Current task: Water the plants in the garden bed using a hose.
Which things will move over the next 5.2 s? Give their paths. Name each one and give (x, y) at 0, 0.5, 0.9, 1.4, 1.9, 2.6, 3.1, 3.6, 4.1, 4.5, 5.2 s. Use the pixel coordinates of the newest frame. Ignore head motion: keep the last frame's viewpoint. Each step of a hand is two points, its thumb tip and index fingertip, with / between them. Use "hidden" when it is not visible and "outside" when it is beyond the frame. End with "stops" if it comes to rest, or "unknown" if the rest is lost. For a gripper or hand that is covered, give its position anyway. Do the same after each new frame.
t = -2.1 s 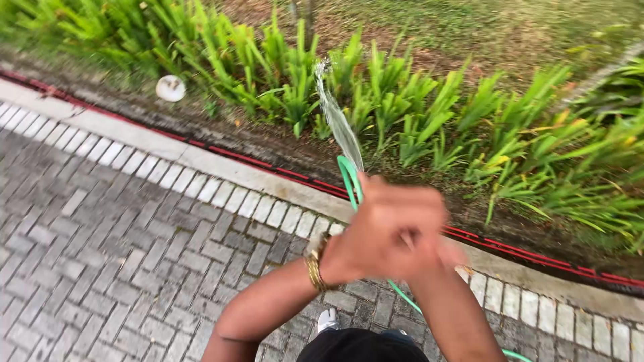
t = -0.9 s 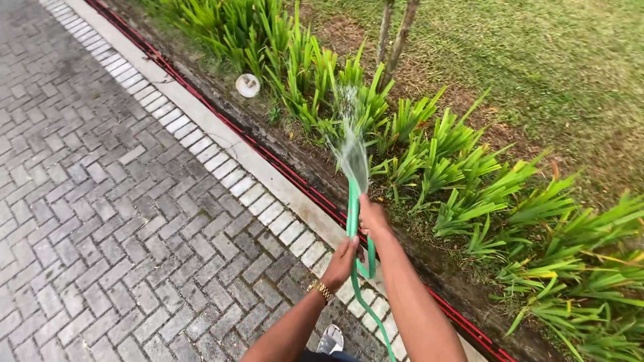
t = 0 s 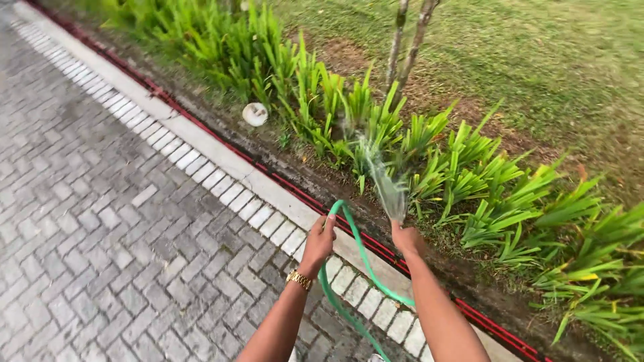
green garden hose: (364, 259) (314, 288) (296, 284) (286, 244) (227, 218) (186, 189) (184, 175) (172, 166) (160, 149) (152, 143) (139, 126)
left hand: (332, 216)/(336, 227) (294, 208)/(300, 219) (273, 203)/(279, 214) (251, 174)/(256, 186) (192, 150)/(197, 162) (156, 123)/(160, 134) (154, 109)/(157, 121) (154, 104)/(155, 116) (147, 91)/(146, 102) (124, 82)/(126, 94) (91, 65)/(98, 76)
right hand: (394, 222)/(403, 236) (367, 228)/(367, 250) (341, 221)/(343, 243) (343, 221)/(347, 240) (289, 204)/(290, 222) (255, 185)/(257, 203) (263, 182)/(257, 200) (246, 188)/(232, 199) (221, 169)/(210, 185) (215, 149)/(210, 168) (205, 121)/(213, 140)

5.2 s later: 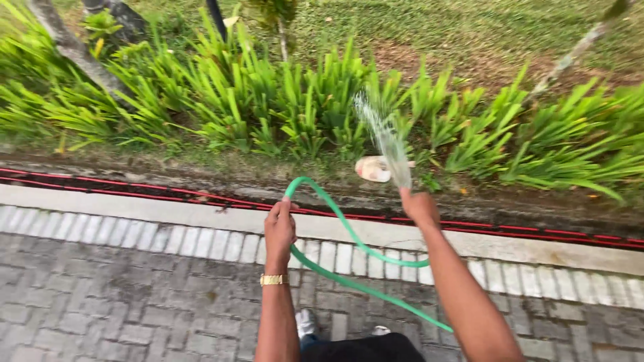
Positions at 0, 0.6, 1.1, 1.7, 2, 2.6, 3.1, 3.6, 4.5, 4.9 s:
green garden hose: (357, 241) (311, 244) (325, 232) (349, 248) (373, 247) (381, 246) (354, 236) (350, 231) (366, 203) (354, 194)
left hand: (283, 200)/(295, 210) (251, 195)/(262, 205) (261, 196)/(270, 209) (296, 209)/(303, 221) (314, 212)/(320, 224) (322, 193)/(327, 206) (299, 168)/(304, 182) (302, 159)/(306, 172) (305, 154)/(312, 167) (293, 154)/(301, 166)
right hand: (402, 190)/(412, 206) (357, 188)/(374, 200) (362, 199)/(378, 212) (374, 210)/(388, 219) (397, 213)/(406, 224) (421, 209)/(431, 222) (427, 215)/(437, 232) (433, 210)/(443, 227) (420, 161)/(432, 176) (391, 150)/(403, 164)

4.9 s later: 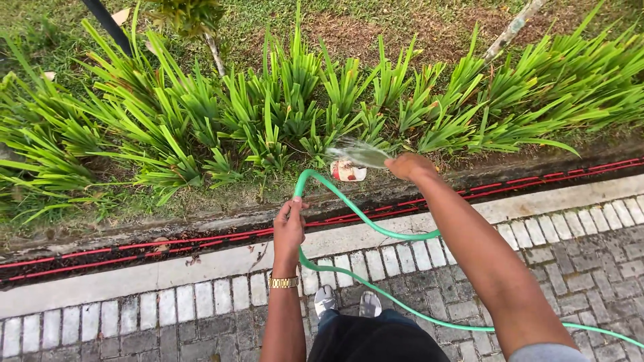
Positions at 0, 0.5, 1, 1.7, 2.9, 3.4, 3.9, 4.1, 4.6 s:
green garden hose: (366, 220) (365, 209) (379, 215) (396, 208) (303, 232) (268, 234) (245, 224) (235, 215) (201, 235)
left hand: (297, 199)/(308, 209) (291, 201)/(304, 210) (297, 196)/(308, 206) (311, 193)/(323, 201) (206, 210)/(222, 217) (166, 246)/(185, 251) (137, 241)/(155, 247) (121, 227)/(141, 233) (86, 232)/(106, 239)
right hand: (387, 161)/(399, 171) (382, 141)/(397, 152) (409, 156)/(422, 165) (419, 144)/(430, 156) (330, 166)/(347, 169) (276, 178)/(294, 177) (263, 185)/(280, 185) (259, 188)/(276, 188) (239, 172)/(255, 178)

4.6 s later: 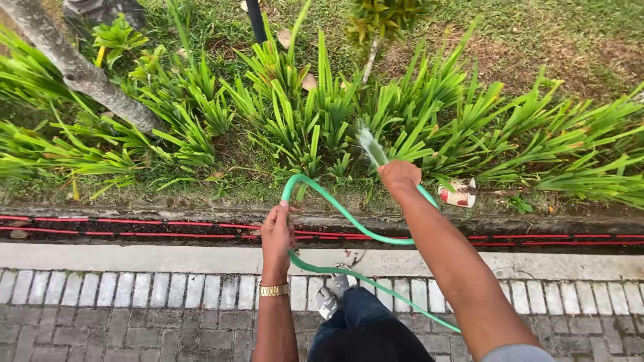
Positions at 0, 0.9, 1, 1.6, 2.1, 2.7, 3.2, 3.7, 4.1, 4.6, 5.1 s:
green garden hose: (356, 223) (384, 203) (386, 200) (376, 189) (360, 197) (309, 207) (287, 204) (288, 183) (289, 151) (284, 159) (256, 167)
left hand: (282, 203)/(295, 213) (310, 196)/(321, 202) (314, 193)/(325, 201) (305, 193)/(318, 199) (276, 188)/(290, 196) (217, 178)/(231, 187) (201, 187)/(214, 196) (198, 168)/(213, 177) (194, 153)/(209, 160) (192, 148)/(206, 156) (161, 152)/(177, 162)
right hand: (382, 166)/(393, 175) (380, 165)/(396, 167) (381, 162)/(397, 164) (372, 147)/(386, 153) (365, 176)/(381, 178) (330, 183)/(347, 187) (316, 175)/(331, 178) (317, 138)/(335, 141) (311, 116)/(327, 115) (304, 126)/(325, 125) (279, 135)/(300, 135)

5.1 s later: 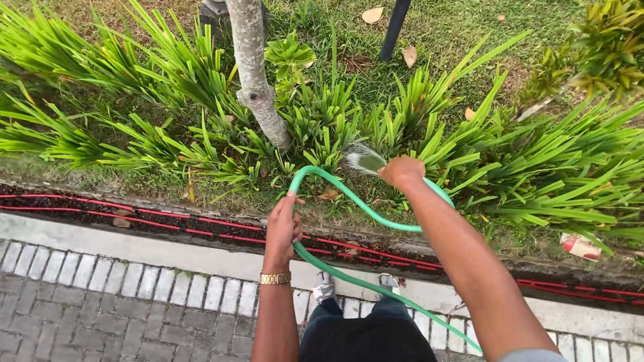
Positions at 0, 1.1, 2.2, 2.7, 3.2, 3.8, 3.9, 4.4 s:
green garden hose: (365, 208) (363, 230) (383, 250) (391, 257) (384, 255) (337, 239) (330, 236) (318, 223)
left hand: (289, 195)/(302, 205) (296, 236)/(307, 247) (319, 256)/(327, 269) (332, 251)/(340, 264) (313, 244)/(322, 257) (250, 215)/(261, 226) (247, 213)/(259, 223) (239, 207)/(252, 218)
right hand: (377, 171)/(395, 171) (380, 185)/(395, 186) (393, 214)/(408, 215) (410, 224)/(426, 225) (408, 215)/(422, 218) (364, 211)/(383, 213) (357, 210)/(376, 212) (339, 195)/(356, 201)

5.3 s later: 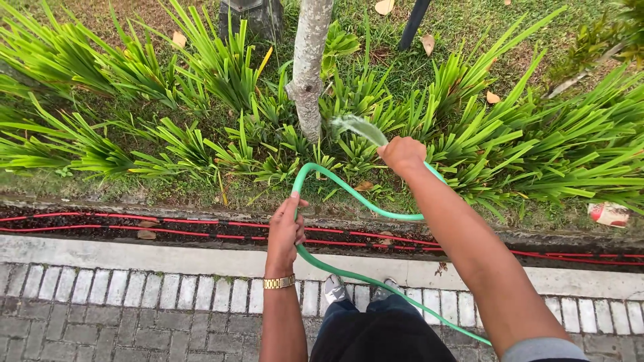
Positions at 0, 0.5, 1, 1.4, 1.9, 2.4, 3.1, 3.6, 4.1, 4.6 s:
green garden hose: (362, 199) (375, 187) (397, 195) (408, 187) (412, 184) (410, 186) (382, 176) (368, 170) (353, 200) (365, 206)
left hand: (293, 196)/(306, 205) (316, 187)/(327, 197) (341, 183)/(351, 195) (354, 184)/(364, 197) (359, 182)/(367, 195) (343, 179)/(353, 189) (319, 172)/(331, 183) (286, 154)/(300, 166) (287, 183)/(299, 194) (304, 194)/(315, 204)
right hand: (382, 150)/(396, 154) (399, 137)/(415, 142) (413, 146)/(430, 148) (413, 147)/(429, 146) (428, 144)/(444, 142) (414, 140)/(429, 142) (407, 105)/(419, 115) (399, 107)/(411, 119) (376, 152)/(392, 159) (375, 179)/(395, 180)

